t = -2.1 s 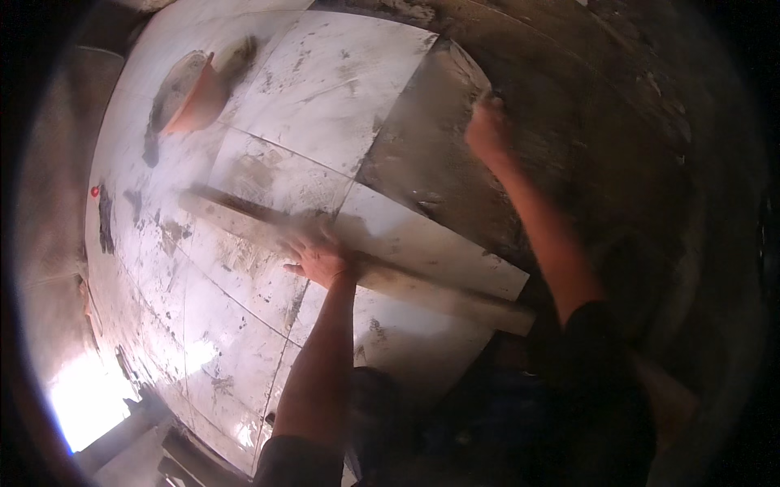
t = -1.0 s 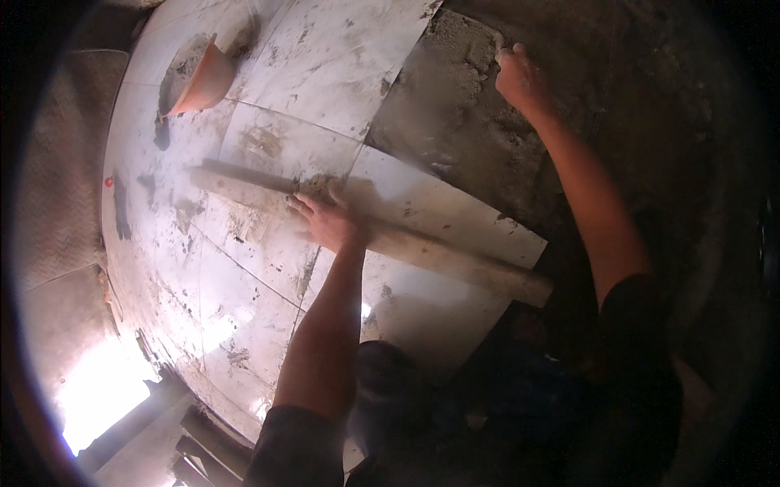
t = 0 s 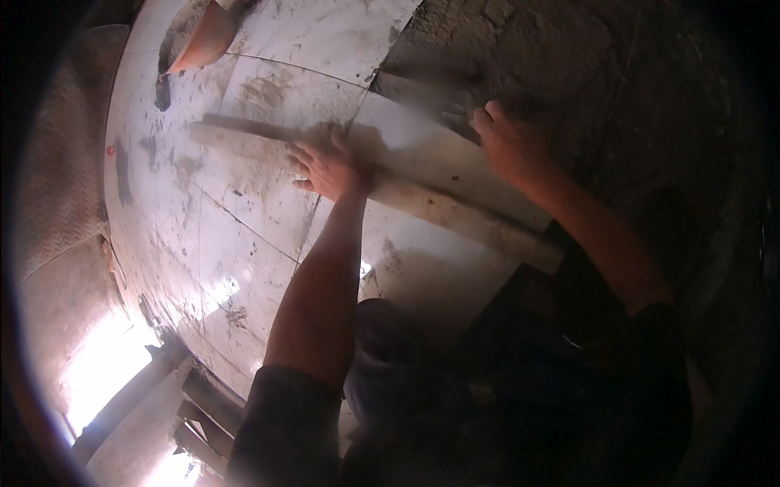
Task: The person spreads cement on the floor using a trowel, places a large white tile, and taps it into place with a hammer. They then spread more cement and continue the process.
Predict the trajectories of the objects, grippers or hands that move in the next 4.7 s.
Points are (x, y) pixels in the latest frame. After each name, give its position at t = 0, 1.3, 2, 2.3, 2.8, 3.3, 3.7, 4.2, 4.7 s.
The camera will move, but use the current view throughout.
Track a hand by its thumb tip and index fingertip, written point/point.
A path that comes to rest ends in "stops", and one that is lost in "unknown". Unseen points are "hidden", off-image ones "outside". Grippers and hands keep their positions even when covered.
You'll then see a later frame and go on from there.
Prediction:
pointed trowel with yellow handle: (441, 100) (524, 67) (563, 146) (530, 143) (570, 171) (568, 156) (606, 66) (606, 28) (584, 58)
right hand: (488, 131)/(485, 122) (546, 85)/(550, 66) (575, 198)/(583, 181) (540, 214)/(550, 191) (560, 226)/(567, 219) (615, 200)/(623, 183) (644, 96)/(647, 87) (625, 50)/(633, 48) (610, 73)/(619, 83)

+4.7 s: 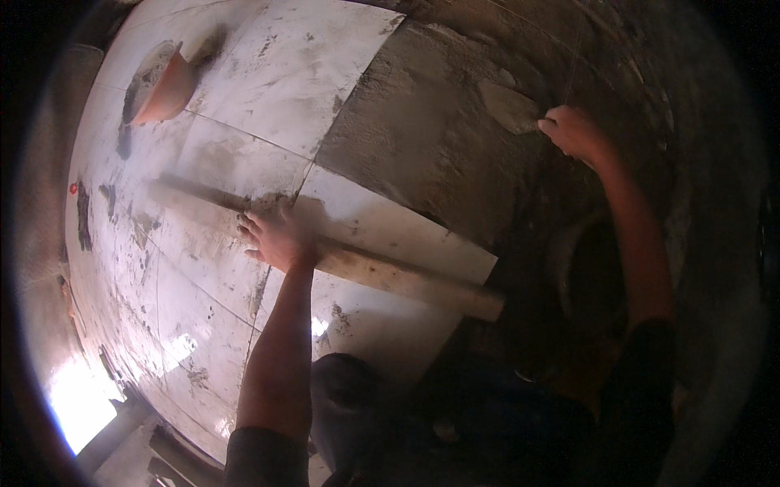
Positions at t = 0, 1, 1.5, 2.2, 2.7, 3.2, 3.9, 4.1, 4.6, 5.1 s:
pointed trowel with yellow handle: (518, 113) (582, 112) (601, 274) (595, 293) (608, 289) (556, 129) (467, 73) (638, 181) (608, 281) (615, 287)
right hand: (543, 124)/(553, 132) (596, 164)/(598, 156) (601, 313)/(610, 308) (603, 317)/(610, 312) (610, 334)/(603, 337) (566, 141)/(547, 144) (466, 98)/(473, 96) (652, 247)/(650, 241) (614, 310)/(621, 306) (625, 335)/(626, 328)

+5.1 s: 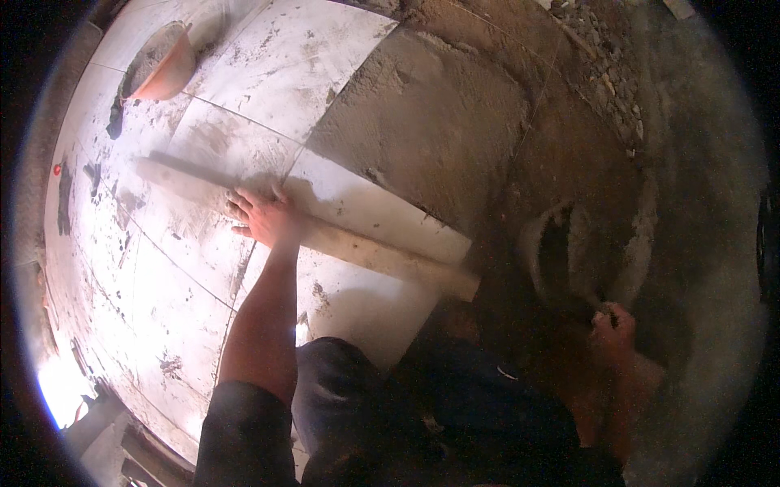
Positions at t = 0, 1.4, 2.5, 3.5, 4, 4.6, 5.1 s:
pointed trowel with yellow handle: (585, 270) (409, 80) (428, 51) (478, 131) (436, 135) (412, 142) (421, 151)
right hand: (598, 315)/(599, 309) (428, 80)/(437, 86) (434, 70)/(439, 69) (480, 155)/(487, 161) (450, 159)/(461, 152) (432, 149)/(441, 153) (449, 159)/(449, 168)

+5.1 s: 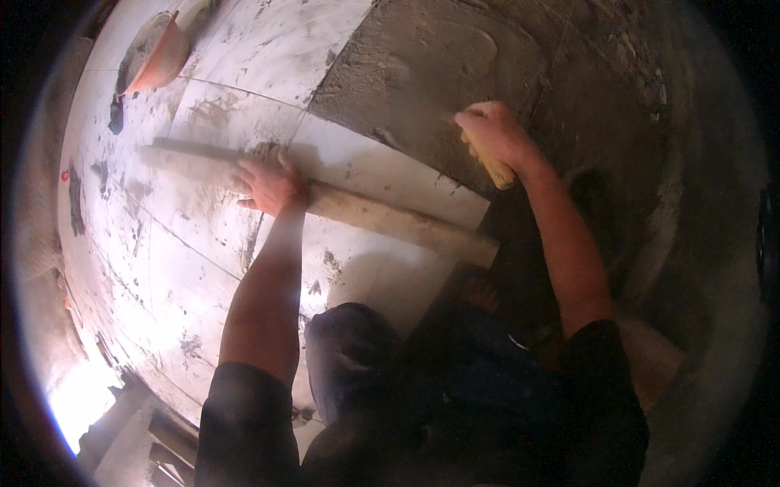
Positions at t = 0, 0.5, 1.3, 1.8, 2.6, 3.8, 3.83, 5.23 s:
pointed trowel with yellow handle: (431, 110) (471, 99) (468, 65) (488, 83) hidden (150, 47) (150, 50) (482, 71)
right hand: (462, 117)/(463, 126) (483, 122)/(498, 120) (490, 73)/(493, 83) (492, 109)/(506, 110) (614, 319)/(624, 310) (160, 29)/(165, 24) (160, 31)/(165, 24) (534, 96)/(538, 88)

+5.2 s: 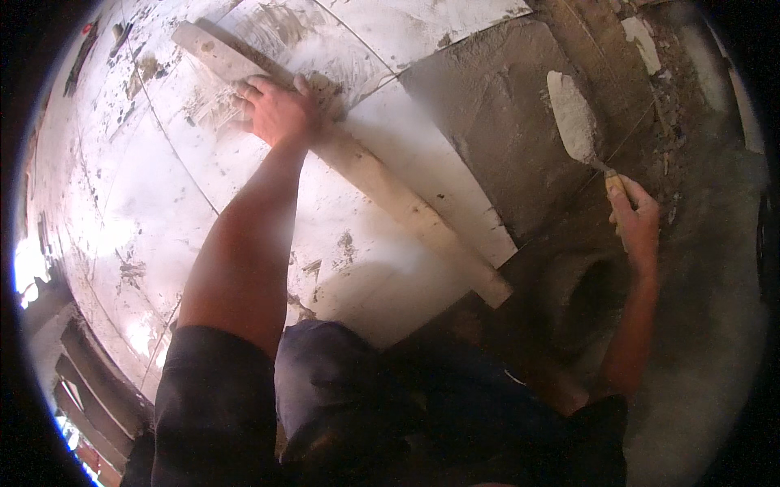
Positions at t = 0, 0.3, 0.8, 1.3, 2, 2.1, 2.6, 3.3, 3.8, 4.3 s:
pointed trowel with yellow handle: (580, 136) (544, 129) (528, 92) (586, 97) (583, 196) (576, 199) (547, 111) (615, 162) (570, 203) (510, 100)
left hand: (298, 78)/(246, 78) (298, 79)/(245, 79) (300, 78)/(245, 79) (297, 79)/(241, 79) (298, 73)/(241, 73) (298, 73)/(240, 74) (299, 74)/(243, 76) (299, 74)/(243, 75) (345, 93)/(283, 78) (362, 113)/(310, 96)
right hand: (615, 184)/(614, 176) (588, 180)/(588, 169) (567, 133)/(570, 121) (613, 135)/(612, 133) (616, 243)/(616, 234) (609, 250)/(609, 237) (583, 163)/(582, 155) (635, 203)/(634, 202) (596, 254)/(598, 243) (542, 144)/(551, 131)

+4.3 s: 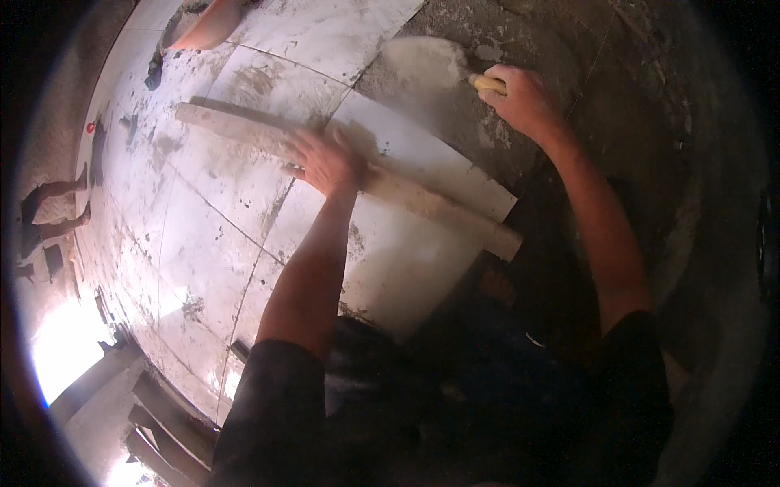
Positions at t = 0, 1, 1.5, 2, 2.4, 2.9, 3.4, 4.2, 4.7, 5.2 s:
pointed trowel with yellow handle: (441, 68) (577, 86) (699, 252) (704, 262) (704, 262) (704, 262) (704, 262) (704, 262) hidden hidden
large white tile with brown underside: (670, 380) (670, 380) (670, 380) (670, 380) (619, 468) (594, 462) (608, 451) (366, 441) (264, 424) (267, 177)
left hand: (338, 129)/(295, 130) (333, 127)/(290, 126) (336, 122)/(291, 122) (336, 118)/(302, 109) (312, 180)/(281, 176) (265, 280)/(246, 264) (278, 331)/(257, 273) outside unknown
right hand: (486, 92)/(491, 78) (612, 143)/(621, 124) (715, 266)/(722, 254) (582, 354)/(589, 353) (615, 434)/(633, 445) (623, 423)/(636, 430) (639, 424)/(653, 422) outside outside (656, 149)/(616, 146)

